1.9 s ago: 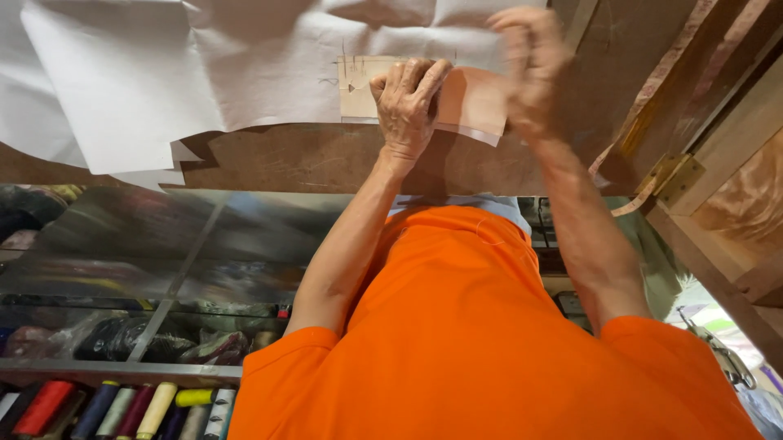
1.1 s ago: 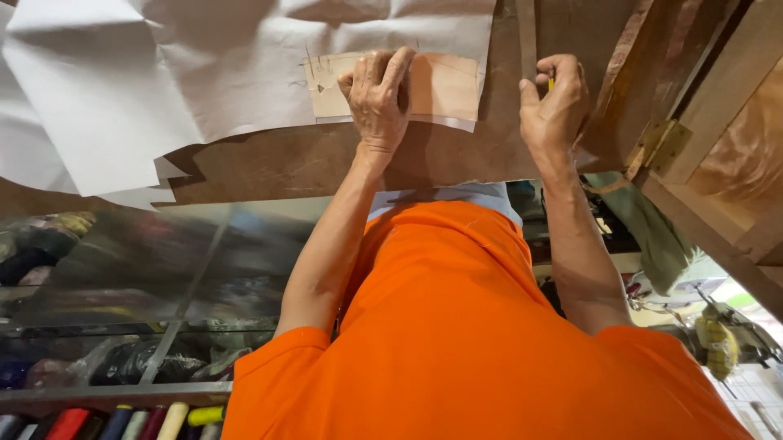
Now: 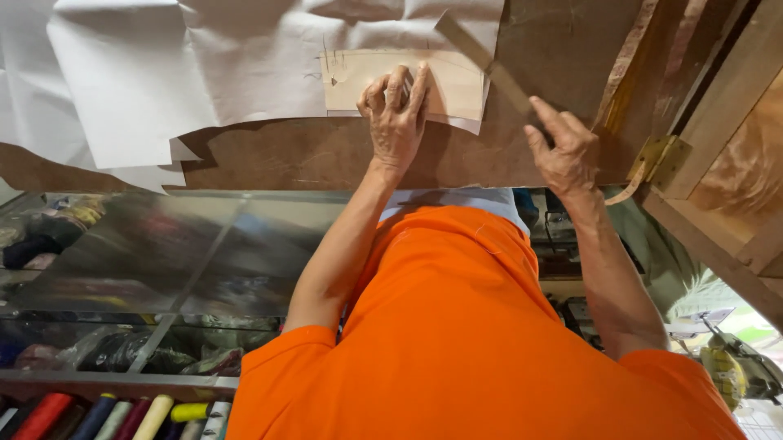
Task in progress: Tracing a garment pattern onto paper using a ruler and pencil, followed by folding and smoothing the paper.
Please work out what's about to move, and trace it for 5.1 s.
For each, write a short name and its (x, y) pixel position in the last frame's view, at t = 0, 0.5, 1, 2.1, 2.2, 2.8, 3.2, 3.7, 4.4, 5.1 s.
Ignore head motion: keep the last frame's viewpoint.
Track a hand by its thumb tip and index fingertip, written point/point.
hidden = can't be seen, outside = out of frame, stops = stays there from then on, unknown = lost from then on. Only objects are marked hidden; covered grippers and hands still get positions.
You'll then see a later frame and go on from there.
curved metal ruler: (492, 68) (478, 94) (481, 90) (482, 87) (480, 86) (482, 85) (481, 85) (481, 84) (483, 86) (468, 86)
right hand: (525, 127)/(535, 99) (521, 126)/(522, 101) (527, 124)/(529, 99) (533, 119)/(537, 99) (534, 118)/(537, 98) (534, 117)/(535, 98) (535, 117)/(536, 98) (535, 116)/(536, 97) (539, 111)/(541, 90) (501, 115)/(516, 96)

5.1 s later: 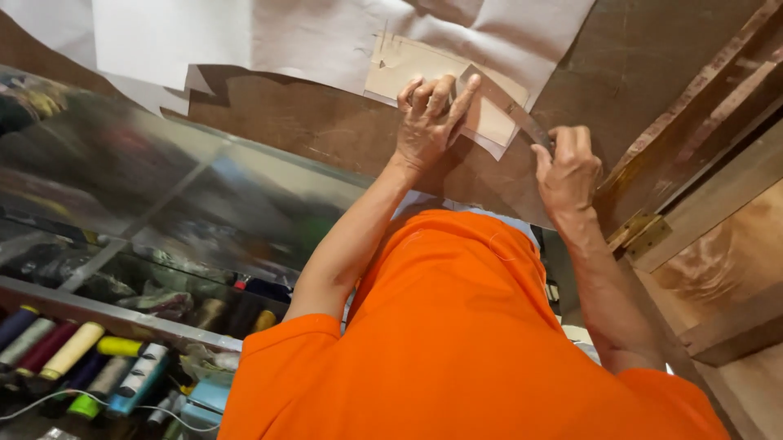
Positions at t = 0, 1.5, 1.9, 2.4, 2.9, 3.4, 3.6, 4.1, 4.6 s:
beige cardboard pattern piece: (448, 76) (448, 76) (448, 76) (602, 73) (688, 88) stops
curved metal ruler: (515, 111) (547, 31) (570, 73) (570, 73) (570, 73) (576, 66) (570, 67) (580, 74) (566, 91)
short yellow pencil: hidden hidden hidden hidden (718, 158) (621, 141) (619, 146) (621, 154) (697, 200)
left hand: (465, 101)/(476, 78) (458, 107)/(459, 86) (457, 105)/(456, 91) (456, 112)/(446, 88) (452, 107)/(454, 79) (446, 98)/(455, 80) (446, 98)/(455, 79) (448, 100)/(460, 78) (483, 111)/(481, 84)
right hand: (532, 148)/(554, 137) (563, 63)/(577, 64) (493, 106)/(528, 87) (627, 92)/(641, 87) (688, 131)/(710, 133) (595, 139)/(611, 130) (594, 140)/(609, 141) (598, 141)/(604, 143) (702, 177)/(691, 178)

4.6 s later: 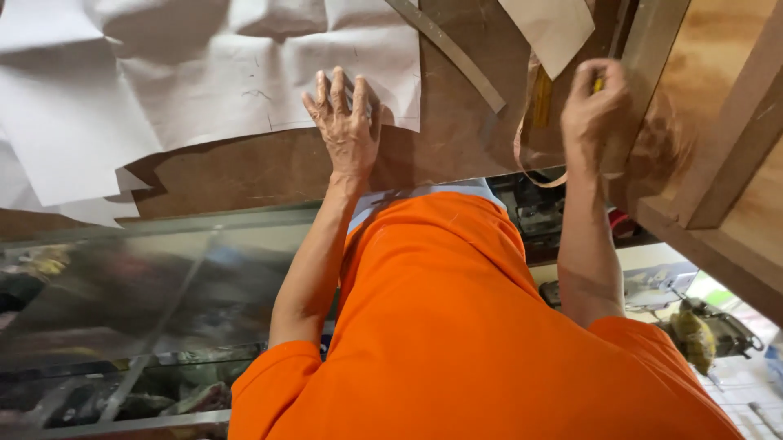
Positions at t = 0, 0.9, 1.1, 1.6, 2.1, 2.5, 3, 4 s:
straight amber ruler: (542, 92) (537, 92) (553, 113) (584, 185) (421, 99) (407, 89) (398, 95) (401, 89)
short yellow pencil: (597, 84) (557, 116) (568, 141) (645, 246) hidden hidden hidden hidden
left hand: (378, 100)/(360, 77) (390, 111)/(358, 78) (388, 110)/(359, 79) (380, 114)/(360, 84) (380, 114)/(357, 108) (381, 110)/(370, 82) stops
right hand: (588, 63)/(582, 69) (532, 123)/(542, 122) (542, 141)/(556, 125) (624, 241)/(637, 247) (487, 152)/(484, 156) (447, 133)/(453, 99) (443, 121)/(433, 99) (452, 99)/(441, 86)

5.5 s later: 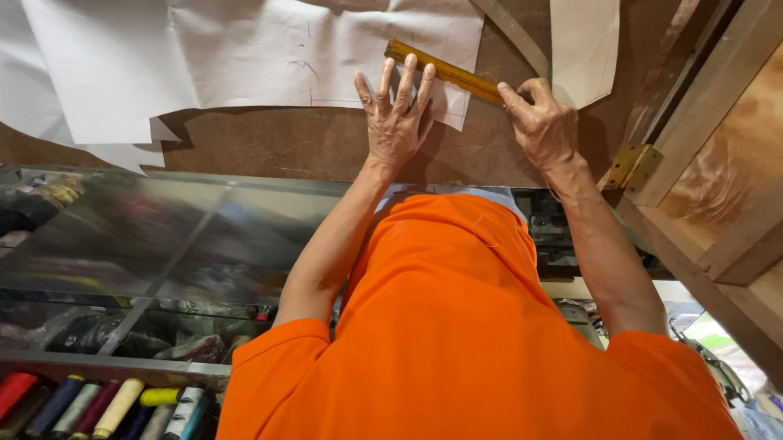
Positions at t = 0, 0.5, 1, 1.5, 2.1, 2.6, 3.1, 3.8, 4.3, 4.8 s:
straight amber ruler: (459, 77) (455, 76) (443, 73) (462, 88) (454, 83) (432, 80) (365, 62) (365, 69) (360, 62) (359, 61)
short yellow pencil: hidden (466, 56) (426, 49) (510, 99) hidden hidden hidden hidden hidden hidden
left hand: (433, 98)/(433, 68) (432, 99)/(432, 69) (439, 102)/(431, 70) (437, 101)/(427, 69) (431, 100)/(426, 69) (384, 100)/(379, 83) (379, 99)/(375, 85) (371, 86)/(343, 64) (351, 72)/(308, 55) (340, 75)/(308, 54)
right hand: (510, 96)/(502, 82) (462, 55)/(459, 58) (430, 49)/(425, 43) (513, 98)/(508, 91) (504, 120)/(497, 107) (491, 102)/(488, 102) (415, 75)/(410, 54) (428, 73)/(429, 60) (426, 62)/(427, 47) (422, 64)/(423, 50)

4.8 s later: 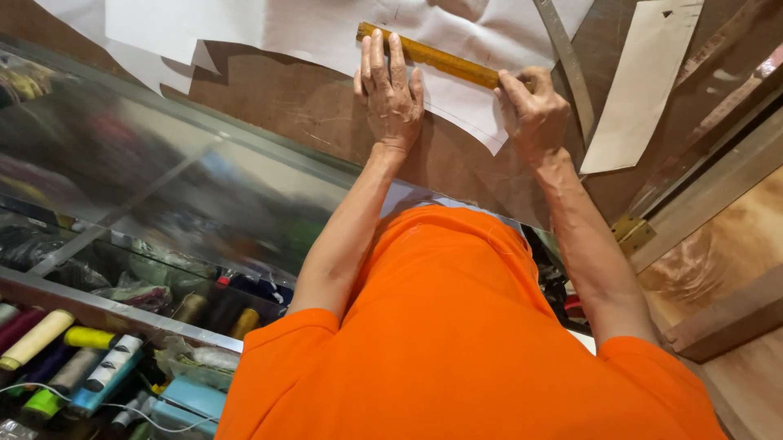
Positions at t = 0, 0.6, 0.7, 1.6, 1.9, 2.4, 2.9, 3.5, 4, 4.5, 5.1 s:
straight amber ruler: (440, 60) (438, 60) (435, 54) (441, 55) (438, 57) (444, 57) (446, 57) (436, 54) (456, 64) (510, 73) (660, 82)
short yellow pencil: hidden hidden hidden hidden hidden (500, 109) (428, 13) (400, 18) (533, 58) hidden hidden
left hand: (415, 66)/(394, 36) (417, 67)/(395, 33) (417, 67)/(394, 33) (415, 67)/(415, 32) (442, 56)/(394, 29) (444, 56)/(395, 32) (441, 55)/(393, 33) (437, 55)/(391, 33) (443, 58)/(397, 34) (435, 125)/(446, 105) (456, 149)/(471, 131)
right hand: (499, 83)/(503, 71) (498, 85)/(504, 73) (498, 83)/(505, 71) (498, 80)/(504, 69) (498, 81)/(505, 69) (497, 95)/(497, 68) (425, 5)/(427, 3) (408, 11)/(410, 19) (551, 51)/(539, 50) (533, 95)/(539, 90) (606, 134)/(625, 120)

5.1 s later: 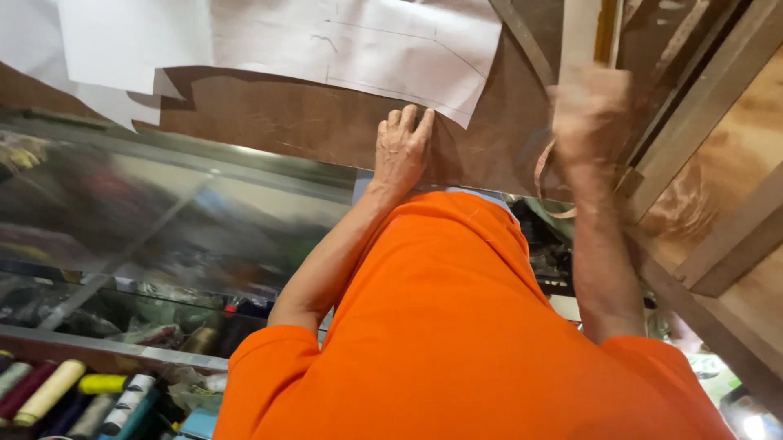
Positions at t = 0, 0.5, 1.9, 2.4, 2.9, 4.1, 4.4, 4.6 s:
large white paper sheet: (288, 34) (300, 14) (322, 28) (339, 30) (337, 27) (360, 47) (346, 45) (314, 43)
left hand: (420, 131)/(430, 110) (451, 104)/(447, 114) (432, 114)/(436, 126) (425, 110)/(431, 121) (426, 106)/(427, 123) (395, 115)/(402, 128) (323, 89)/(316, 81) (293, 102)/(287, 94)
right hand: (558, 85)/(572, 68) (476, 124)/(471, 88) unknown

